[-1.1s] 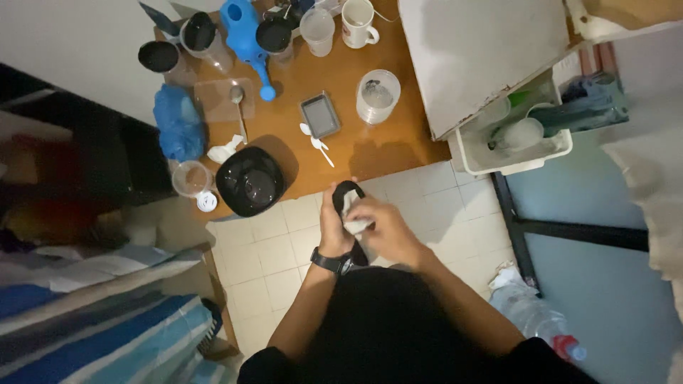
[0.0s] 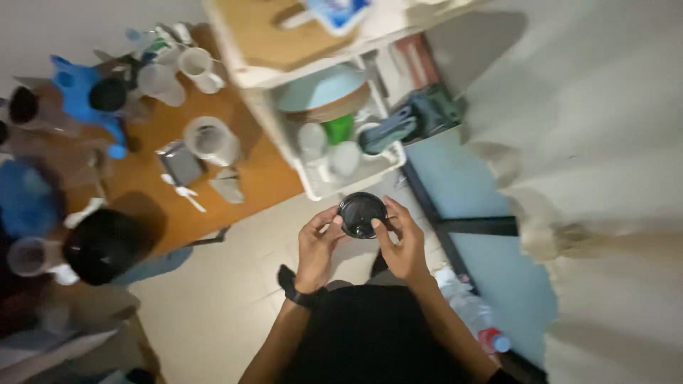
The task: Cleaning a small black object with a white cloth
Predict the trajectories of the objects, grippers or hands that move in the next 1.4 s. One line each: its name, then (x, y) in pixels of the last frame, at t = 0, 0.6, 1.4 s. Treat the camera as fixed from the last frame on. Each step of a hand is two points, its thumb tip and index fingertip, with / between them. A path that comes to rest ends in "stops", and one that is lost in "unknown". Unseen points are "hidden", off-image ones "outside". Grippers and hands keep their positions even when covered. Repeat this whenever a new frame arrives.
small black round lid: (362, 214) (444, 186) (415, 123)
left hand: (341, 218)/(341, 207) (425, 186)/(419, 182) (420, 177)/(394, 155)
right hand: (378, 220)/(388, 196) (444, 207)/(460, 165) (409, 142)/(429, 115)

